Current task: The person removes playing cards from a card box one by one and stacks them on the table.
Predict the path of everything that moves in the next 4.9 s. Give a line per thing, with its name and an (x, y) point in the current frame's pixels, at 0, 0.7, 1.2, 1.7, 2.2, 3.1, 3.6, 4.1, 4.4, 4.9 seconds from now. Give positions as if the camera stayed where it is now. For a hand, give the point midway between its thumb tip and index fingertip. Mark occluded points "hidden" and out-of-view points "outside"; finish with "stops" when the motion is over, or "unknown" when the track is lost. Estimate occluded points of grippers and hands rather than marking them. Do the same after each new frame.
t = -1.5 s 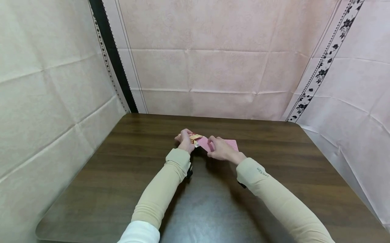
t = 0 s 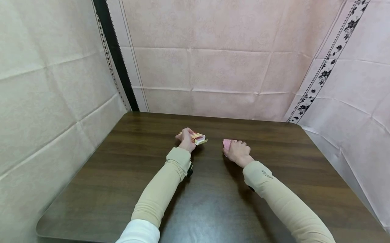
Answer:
pink-backed playing card: hidden hidden (204, 142) (205, 143) (205, 144) (229, 143) (226, 144) (232, 148) stops
right hand: (227, 147) (204, 144) (202, 145) (202, 146) (206, 148) (229, 147) (226, 145) (204, 144) stops

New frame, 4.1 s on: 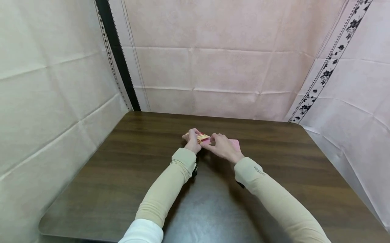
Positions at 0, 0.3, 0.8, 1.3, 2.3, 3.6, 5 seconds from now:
pink-backed playing card: (206, 142) (206, 142) (207, 143) (222, 138) (229, 143) (235, 146) (235, 146)
right hand: (206, 144) (206, 144) (206, 147) (224, 142) (230, 146) (205, 138) (203, 141)

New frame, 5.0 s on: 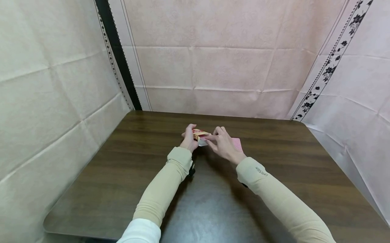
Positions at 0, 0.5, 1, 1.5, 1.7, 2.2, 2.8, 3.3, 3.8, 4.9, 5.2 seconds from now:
pink-backed playing card: (204, 138) (205, 140) (218, 133) (231, 140) (230, 141) (229, 142) (236, 144) (236, 144) (236, 144) (236, 144) hidden
pink-backed playing card: hidden hidden hidden hidden hidden hidden hidden hidden hidden (210, 138) (225, 135)
left hand: (191, 128) (190, 127) (184, 128) (185, 129) (185, 129) (186, 130) (189, 130) (194, 128) (193, 129) (183, 131) (183, 130)
right hand: (204, 140) (204, 142) (218, 137) (232, 141) (231, 143) (230, 145) (207, 139) (203, 142) (204, 140) (211, 141) (224, 140)

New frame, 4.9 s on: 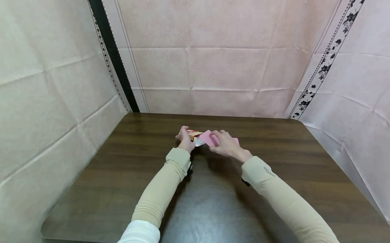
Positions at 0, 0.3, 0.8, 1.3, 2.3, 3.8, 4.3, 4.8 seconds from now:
pink-backed playing card: (208, 138) (223, 135) (229, 141) (228, 142) (232, 144) hidden hidden hidden
pink-backed playing card: hidden hidden hidden hidden hidden (218, 138) (230, 140) (229, 142)
left hand: (181, 132) (181, 131) (184, 129) (185, 129) (190, 130) (182, 133) (185, 132) (186, 131)
right hand: (209, 142) (222, 140) (229, 143) (228, 145) (202, 142) (219, 143) (230, 143) (229, 144)

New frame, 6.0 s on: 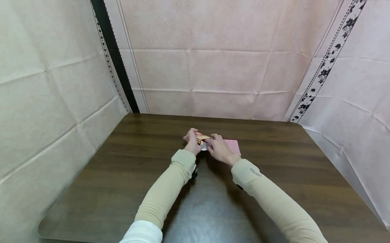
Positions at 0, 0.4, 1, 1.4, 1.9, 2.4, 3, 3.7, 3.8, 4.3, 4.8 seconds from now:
pink-backed playing card: hidden (204, 142) (205, 146) (218, 140) (228, 142) (227, 145) (233, 147) stops
left hand: (193, 132) (187, 133) (186, 134) (182, 134) (185, 134) (186, 134) (189, 134) stops
right hand: (204, 143) (204, 144) (204, 148) (218, 143) (227, 145) (227, 148) (204, 145) (202, 145) (203, 145) (205, 144) (202, 146)

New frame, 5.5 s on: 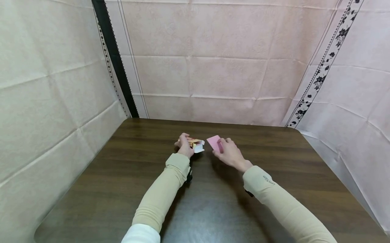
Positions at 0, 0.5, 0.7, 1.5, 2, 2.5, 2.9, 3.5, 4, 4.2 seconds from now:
pink-backed playing card: (215, 143) (230, 147) (230, 148) (234, 151) (234, 151) (234, 151) (234, 151) (234, 151) (234, 151) hidden
pink-backed playing card: hidden hidden hidden hidden hidden hidden (205, 148) (208, 149) (229, 145) (230, 147)
left hand: (182, 139) (184, 138) (184, 138) (187, 137) (193, 136) (189, 136) (189, 136) (184, 138) stops
right hand: (215, 147) (229, 149) (228, 150) (219, 147) (201, 149) (202, 149) (202, 150) (211, 153) (229, 147) (230, 149)

